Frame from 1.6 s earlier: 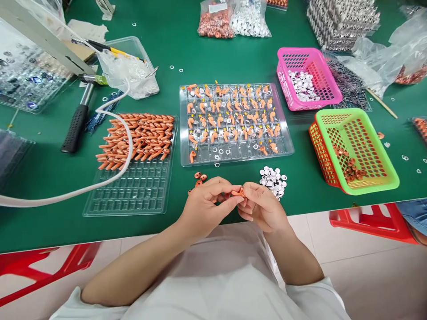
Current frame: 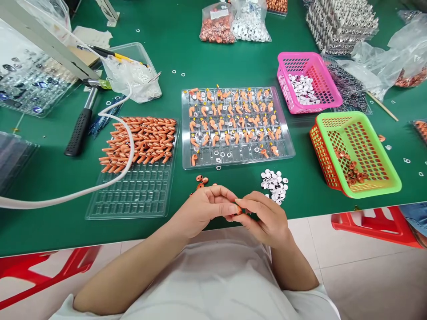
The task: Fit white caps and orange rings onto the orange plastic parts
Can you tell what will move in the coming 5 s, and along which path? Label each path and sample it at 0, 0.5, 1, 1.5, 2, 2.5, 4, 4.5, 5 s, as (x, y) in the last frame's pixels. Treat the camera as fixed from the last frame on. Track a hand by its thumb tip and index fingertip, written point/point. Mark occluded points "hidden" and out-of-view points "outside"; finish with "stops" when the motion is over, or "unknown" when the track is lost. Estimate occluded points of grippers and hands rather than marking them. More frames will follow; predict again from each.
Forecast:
orange plastic part with orange ring: (239, 210) (239, 214) (239, 212) (237, 218) (238, 222) (239, 219) stops
left hand: (240, 207)/(235, 202) (240, 208)/(236, 203) (246, 229)/(247, 202) (244, 235)/(249, 208) (246, 237)/(250, 212) (247, 234)/(250, 210) (239, 210)/(231, 212) (238, 210)/(230, 213) (247, 240)/(246, 209)
right hand: (238, 216)/(235, 203) (237, 218)/(230, 210) (240, 218)/(236, 210) (240, 223)/(236, 220) (240, 228)/(235, 226) (240, 223)/(235, 219) (236, 219)/(233, 204) (239, 220)/(234, 205) (243, 223)/(237, 215)

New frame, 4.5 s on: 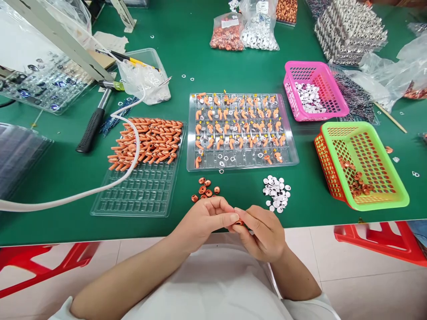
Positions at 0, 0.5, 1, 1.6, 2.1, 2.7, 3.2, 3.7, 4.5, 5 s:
orange plastic part with orange ring: (238, 222) (238, 223) (237, 229) (237, 230) (240, 208) (240, 204) (239, 208) (239, 210) (241, 214) (241, 218)
left hand: (240, 215)/(231, 218) (247, 246)/(247, 215) (246, 254)/(248, 224) (244, 246)/(246, 221) (248, 228)/(252, 209) (241, 209)/(244, 204) (238, 211)/(244, 208) (238, 211)/(243, 210) (231, 213)/(242, 218) (232, 217)/(244, 220)
right hand: (240, 225)/(235, 210) (243, 228)/(238, 220) (243, 240)/(235, 229) (239, 234)/(232, 226) (244, 206)/(242, 210) (246, 196)/(247, 213) (244, 201)/(246, 218) (245, 205)/(246, 219) (245, 217)/(237, 216) (247, 219)/(239, 218)

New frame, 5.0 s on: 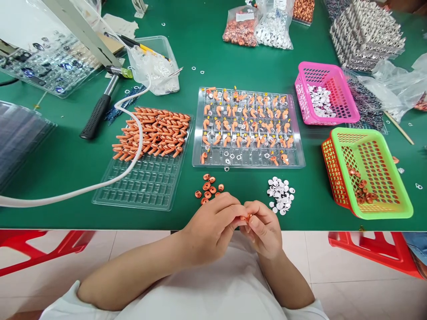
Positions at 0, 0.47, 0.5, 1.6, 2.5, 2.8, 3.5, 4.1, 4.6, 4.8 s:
left hand: (237, 216)/(250, 220) (243, 221)/(247, 213) (244, 221)/(246, 211) (247, 215)/(244, 211) (244, 213)/(248, 208) (245, 222)/(244, 206) (246, 235)/(249, 209) (246, 230)/(245, 205) (252, 240)/(247, 220) (251, 238)/(247, 221)
right hand: (252, 219)/(244, 218) (249, 225)/(245, 213) (248, 225)/(245, 213) (241, 225)/(239, 217) (241, 224)/(236, 218) (242, 223)/(239, 214) (242, 227)/(238, 218) (243, 225)/(238, 214) (246, 230)/(240, 216) (244, 229)/(238, 216)

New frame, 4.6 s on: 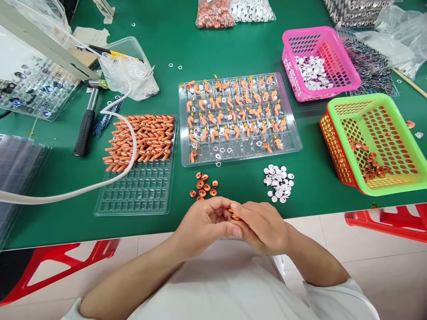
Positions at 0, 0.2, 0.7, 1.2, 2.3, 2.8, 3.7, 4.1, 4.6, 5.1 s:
left hand: (246, 234)/(242, 214) (245, 232)/(241, 215) (243, 231)/(239, 215) (244, 222)/(243, 205) (243, 220)/(241, 223) (238, 221)/(236, 224) (242, 222)/(242, 199) (242, 228)/(243, 203) (242, 228)/(241, 207) (241, 220)/(239, 201)
right hand: (240, 224)/(230, 211) (239, 223)/(229, 211) (238, 225)/(229, 209) (242, 213)/(234, 206) (241, 223)/(234, 212) (241, 224)/(230, 203) (240, 218)/(232, 206) (240, 222)/(231, 213) (239, 226)/(229, 215) (237, 216)/(227, 207)

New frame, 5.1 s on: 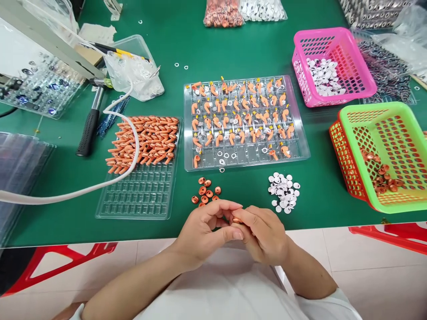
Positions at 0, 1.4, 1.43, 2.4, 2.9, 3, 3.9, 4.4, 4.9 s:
orange plastic part with orange ring: (237, 220) (118, 169) (119, 169) hidden hidden hidden hidden hidden hidden
orange plastic part with yellow tip: (273, 154) (273, 154) (273, 154) (273, 154) (274, 154) (274, 154) (250, 220) (253, 224) (254, 218)
left hand: (244, 233)/(242, 211) (129, 170)/(133, 172) (129, 169)/(134, 172) unknown
right hand: (240, 228)/(230, 219) (240, 218)/(242, 220) (241, 217)/(242, 220) (282, 207)/(278, 204) (278, 160)/(279, 160) (275, 159)/(277, 162) (262, 224)/(259, 220) (249, 225)/(245, 222) (255, 217)/(255, 224)

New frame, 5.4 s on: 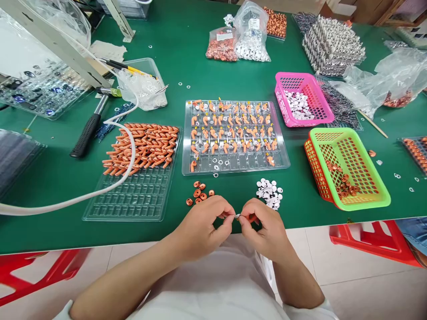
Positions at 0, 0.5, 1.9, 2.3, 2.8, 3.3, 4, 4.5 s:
orange plastic part with yellow tip: (242, 217) (238, 227) (273, 240) (268, 218) (241, 220) (238, 220) (236, 212) (235, 213)
small white cap: hidden hidden (260, 185) (255, 189) (236, 201) (226, 213) (230, 211) (231, 213)
left hand: (230, 216)/(233, 224) (228, 218)/(229, 227) (260, 182)/(255, 186) (257, 190)/(255, 190) (236, 200)/(241, 198) (229, 219)/(233, 214) (232, 214)/(234, 212) (231, 212)/(236, 213)
right hand: (243, 218)/(244, 224) (240, 228)/(242, 232) (267, 243)/(270, 247) (270, 223)/(270, 227) (243, 224)/(239, 227) (243, 221)/(242, 226) (238, 214)/(236, 220) (237, 213)/(237, 220)

